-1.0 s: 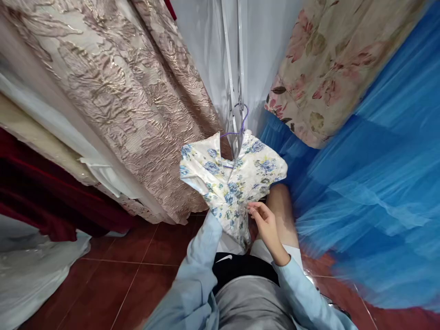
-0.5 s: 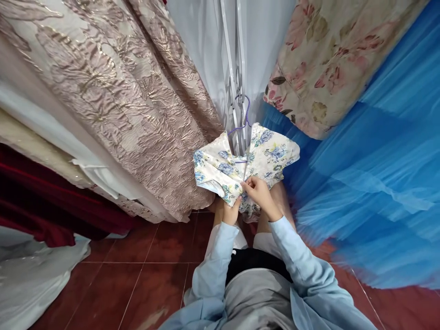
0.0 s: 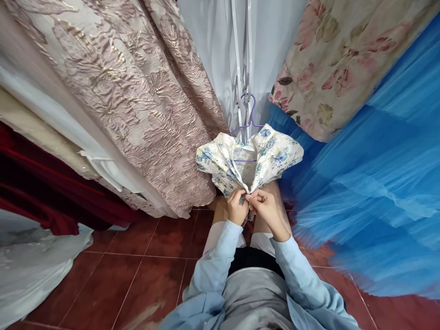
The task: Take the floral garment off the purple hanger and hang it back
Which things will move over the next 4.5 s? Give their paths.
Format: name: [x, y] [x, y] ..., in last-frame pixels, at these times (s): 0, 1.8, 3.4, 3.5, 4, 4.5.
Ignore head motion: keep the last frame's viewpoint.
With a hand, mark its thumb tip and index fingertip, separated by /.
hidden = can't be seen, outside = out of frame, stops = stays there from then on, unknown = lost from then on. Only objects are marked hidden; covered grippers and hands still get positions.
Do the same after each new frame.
white and blue floral garment: [249, 170] [239, 163] [275, 172] [278, 173] [266, 225] [267, 208]
left hand: [246, 196]/[248, 194] [179, 131]/[182, 136] [227, 157]/[230, 159] [227, 157]/[230, 159] [262, 219]/[270, 213] [231, 199]/[228, 203]
right hand: [245, 196]/[251, 204] [235, 179]/[235, 183] [287, 157]/[286, 149] [291, 159]/[291, 153] [269, 236]/[264, 236] [287, 184]/[288, 186]

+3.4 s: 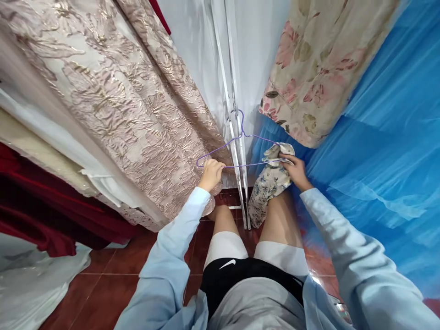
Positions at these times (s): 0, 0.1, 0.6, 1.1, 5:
white and blue floral garment: [271, 179] [274, 180] [263, 233] [263, 216] [228, 196]
left hand: [223, 167]/[226, 169] [222, 168]/[226, 169] [261, 228]/[268, 221] [229, 209]/[226, 213] unknown
right hand: [281, 164]/[279, 156] [284, 166]/[284, 160] [265, 245]/[261, 245] [279, 192]/[281, 194] [245, 217]/[243, 219]

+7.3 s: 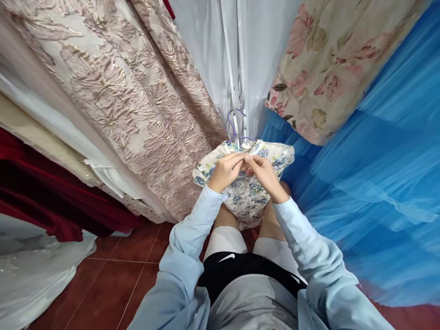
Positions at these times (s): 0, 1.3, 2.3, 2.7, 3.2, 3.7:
white and blue floral garment: [245, 185] [238, 180] [272, 217] [263, 204] [240, 190] [244, 189]
left hand: [243, 160]/[249, 156] [197, 182]/[193, 181] [250, 210]/[251, 208] [224, 204]/[224, 207] [208, 199]/[209, 201] [215, 194]/[217, 197]
right hand: [246, 157]/[244, 168] [239, 191]/[242, 198] [291, 189]/[289, 196] [289, 169]/[288, 176] [244, 141]/[250, 149] [244, 143]/[253, 152]

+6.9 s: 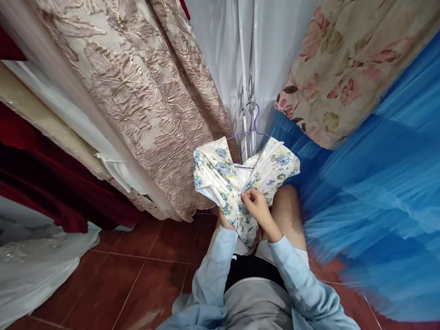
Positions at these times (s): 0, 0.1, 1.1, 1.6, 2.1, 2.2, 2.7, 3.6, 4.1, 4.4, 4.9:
white and blue floral garment: [241, 183] [240, 184] [251, 177] [250, 176] [253, 181] [254, 181] [253, 164] [260, 171] [250, 168] [248, 178] [260, 204]
right hand: [242, 194]/[244, 200] [241, 195]/[243, 201] [249, 206]/[255, 217] [256, 141]/[258, 148] [258, 152]/[259, 158] [255, 154]/[258, 161] [242, 175]/[249, 182] [252, 204]/[258, 209] [246, 208]/[250, 214] [243, 211]/[244, 214] [252, 220]/[255, 209]

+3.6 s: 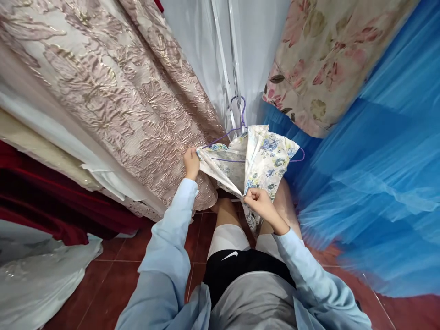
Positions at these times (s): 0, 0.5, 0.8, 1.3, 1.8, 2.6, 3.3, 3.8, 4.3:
white and blue floral garment: [252, 166] [242, 163] [241, 174] [255, 199] [260, 210] [273, 213] [245, 182] [244, 167] [249, 174]
left hand: [197, 148]/[199, 152] [196, 149]/[200, 158] [234, 187]/[232, 186] [243, 186]/[234, 174] [256, 216]/[255, 212] [251, 222]/[248, 217] [205, 189]/[207, 190] [198, 144]/[199, 142] [212, 140]/[209, 136]
right hand: [246, 200]/[253, 204] [241, 204]/[245, 210] [239, 207]/[240, 210] [248, 215]/[250, 204] [265, 207]/[275, 216] [290, 189]/[290, 198] [257, 137]/[260, 143] [263, 134]/[269, 140] [277, 144]/[287, 136]

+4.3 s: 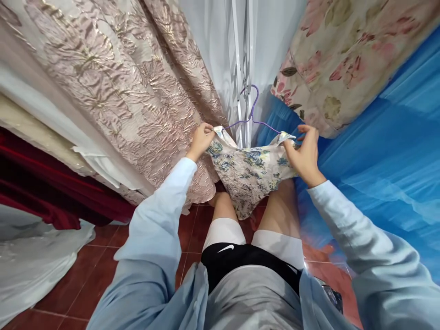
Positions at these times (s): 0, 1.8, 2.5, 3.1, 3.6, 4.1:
white and blue floral garment: [250, 171] [238, 180] [241, 175] [243, 163] [244, 164] [245, 169]
purple wire hanger: [251, 126] hidden [241, 127] stops
right hand: [283, 141]/[294, 133] [268, 212]/[262, 212] [244, 201]/[248, 211] [245, 203]/[249, 212] [249, 202]/[252, 211] [252, 192]/[253, 197]

